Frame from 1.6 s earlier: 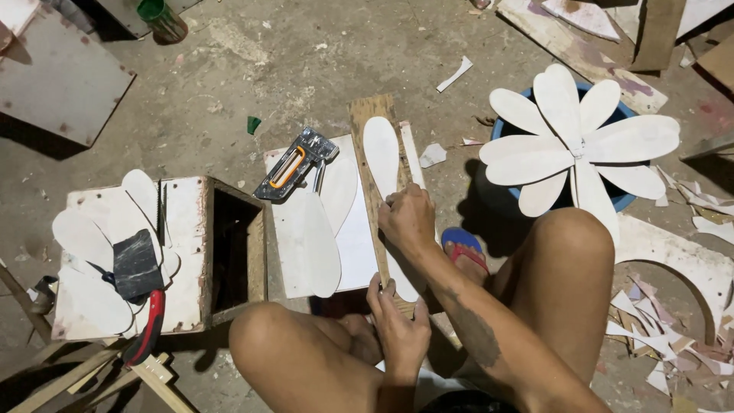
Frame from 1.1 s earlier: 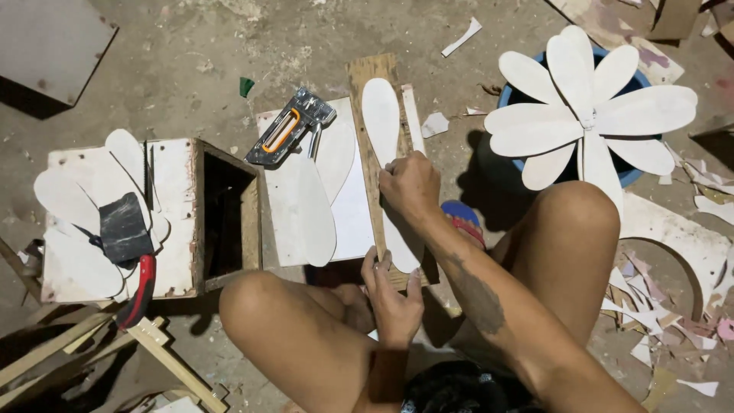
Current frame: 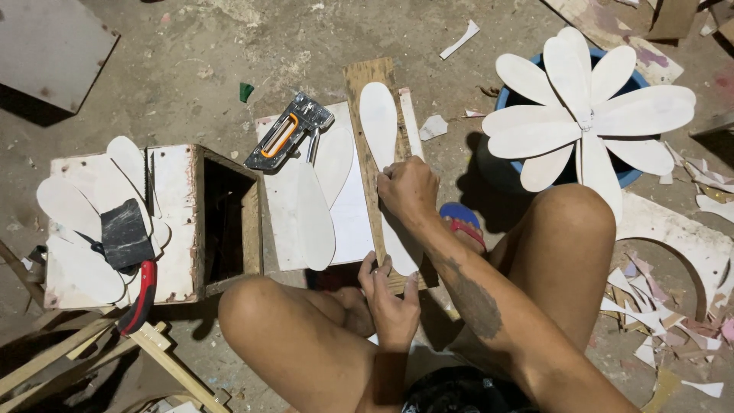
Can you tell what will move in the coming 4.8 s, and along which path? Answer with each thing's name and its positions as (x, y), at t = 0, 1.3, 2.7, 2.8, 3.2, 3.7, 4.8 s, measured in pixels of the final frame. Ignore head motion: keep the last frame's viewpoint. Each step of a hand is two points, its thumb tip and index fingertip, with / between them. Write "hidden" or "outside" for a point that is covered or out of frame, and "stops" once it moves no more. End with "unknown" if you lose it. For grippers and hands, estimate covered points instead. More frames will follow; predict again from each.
metal staple gun with orange-trimmed grip: (289, 133) (289, 133) (367, 164) (376, 175) (390, 178) (391, 177) (346, 228)
left hand: (411, 277)/(395, 266) (313, 182)/(303, 166) (382, 176)/(361, 157) (389, 176)/(374, 167) (403, 175)/(388, 175) (404, 178)/(387, 177) (347, 228)/(341, 214)
right hand: (387, 176)/(396, 195) (398, 191)/(394, 177) (403, 187)/(393, 122) (403, 186)/(394, 121) (406, 186)/(398, 119) (404, 188)/(392, 130) (397, 192)/(390, 172)

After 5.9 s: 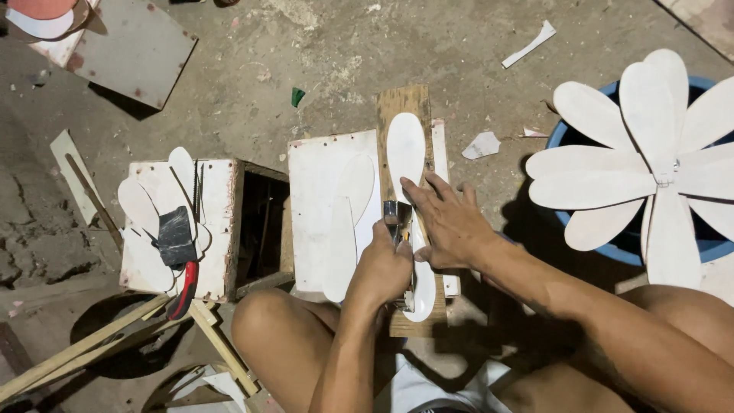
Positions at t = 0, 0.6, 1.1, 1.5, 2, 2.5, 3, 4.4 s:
metal staple gun with orange-trimmed grip: (398, 232) (403, 231) (402, 228) (403, 225) (358, 262) (401, 240) (401, 238) (389, 248)
left hand: (405, 244)/(394, 225) (410, 242)/(389, 226) (410, 244)/(386, 229) (414, 239)/(395, 233) (380, 275)/(363, 253) (413, 256)/(395, 242) (410, 255)/(392, 242) (403, 264)/(389, 250)
right hand: (417, 259)/(404, 178) (421, 254)/(403, 180) (428, 259)/(405, 183) (432, 253)/(408, 176) (426, 264)/(406, 177) stops

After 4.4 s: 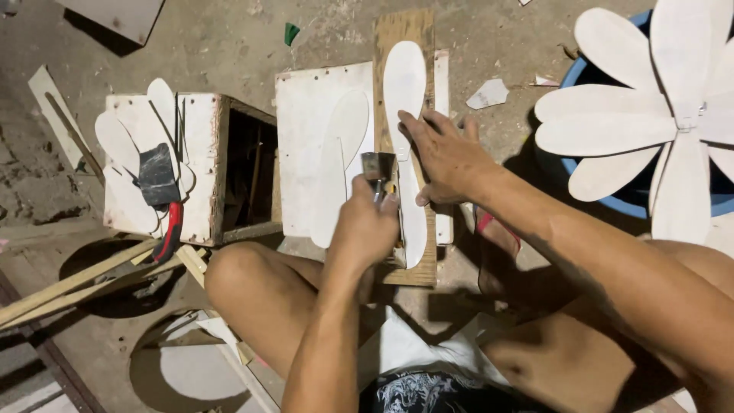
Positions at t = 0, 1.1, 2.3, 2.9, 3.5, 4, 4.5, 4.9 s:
metal staple gun with orange-trimmed grip: (380, 184) (236, 166) (289, 122) (289, 121) (290, 122) stops
left hand: (393, 200)/(380, 187) (237, 167)/(218, 153) (321, 131)/(302, 99) (318, 143)/(292, 107) (317, 143)/(293, 102) (318, 143)/(296, 103) (201, 125)/(199, 120) (185, 230)/(163, 213)
right hand: (419, 205)/(403, 115) (390, 164)/(414, 154) (400, 166)/(413, 161) (398, 174)/(407, 158) (398, 163)/(415, 159) (392, 173)/(416, 159) stops

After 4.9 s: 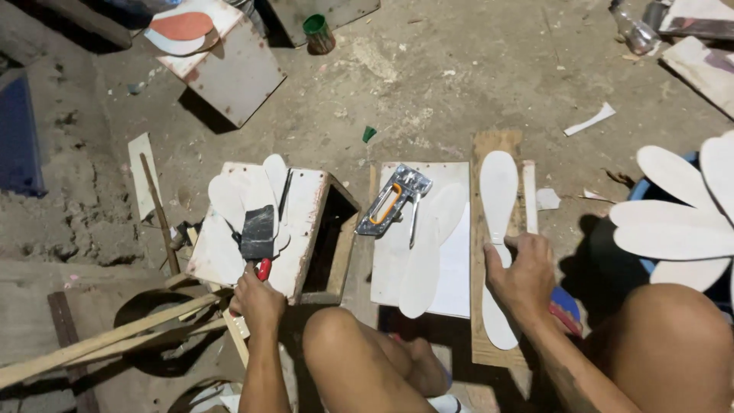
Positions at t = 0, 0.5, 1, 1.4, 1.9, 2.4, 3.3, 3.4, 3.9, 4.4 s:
double-ended wooden petal piece, white with tan and pink back: (498, 244) (499, 243) (499, 242) (499, 241) (498, 242) (504, 243) (508, 252) (514, 253) (516, 264) (513, 260)
narrow hand saw with red and black handle: (266, 262) (346, 317) (422, 310) (428, 308) (435, 307) (438, 298) (257, 233) (260, 242) (264, 256) (264, 256)
left hand: (265, 284)/(249, 265) (347, 321)/(338, 295) (416, 323)/(418, 300) (417, 324)/(428, 297) (433, 316)/(435, 295) (438, 302)/(441, 284) (261, 245)/(255, 227) (267, 243)/(255, 226) (366, 233)/(366, 224) (338, 209)/(339, 208)
right hand: (488, 251)/(508, 243) (483, 268)/(509, 247) (483, 283)/(509, 253) (485, 282)/(507, 251) (483, 281)/(509, 253) (490, 280)/(515, 250) (500, 279)/(518, 247) (513, 279)/(520, 246) (522, 281)/(515, 266) (515, 276)/(524, 260)

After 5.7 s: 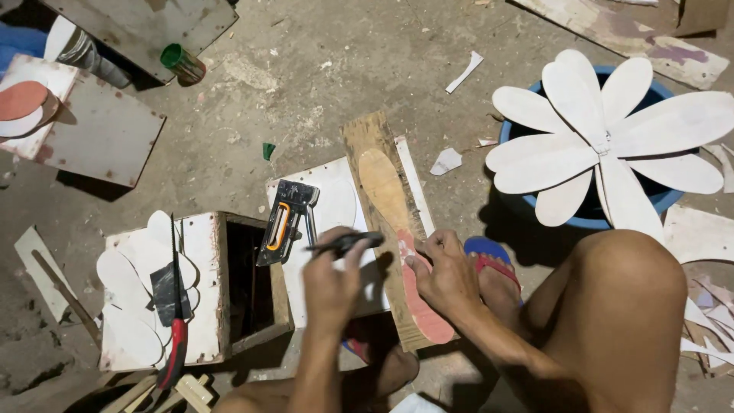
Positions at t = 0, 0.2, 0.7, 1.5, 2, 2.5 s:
small dark metal hammer: (347, 241) (366, 233) (369, 224) (366, 228) (384, 233) (381, 236)
left hand: (357, 240)/(347, 235) (386, 229)/(382, 231) (393, 222)/(390, 221) (391, 225)/(393, 226) (398, 226)/(399, 231) (402, 236)/(409, 241)

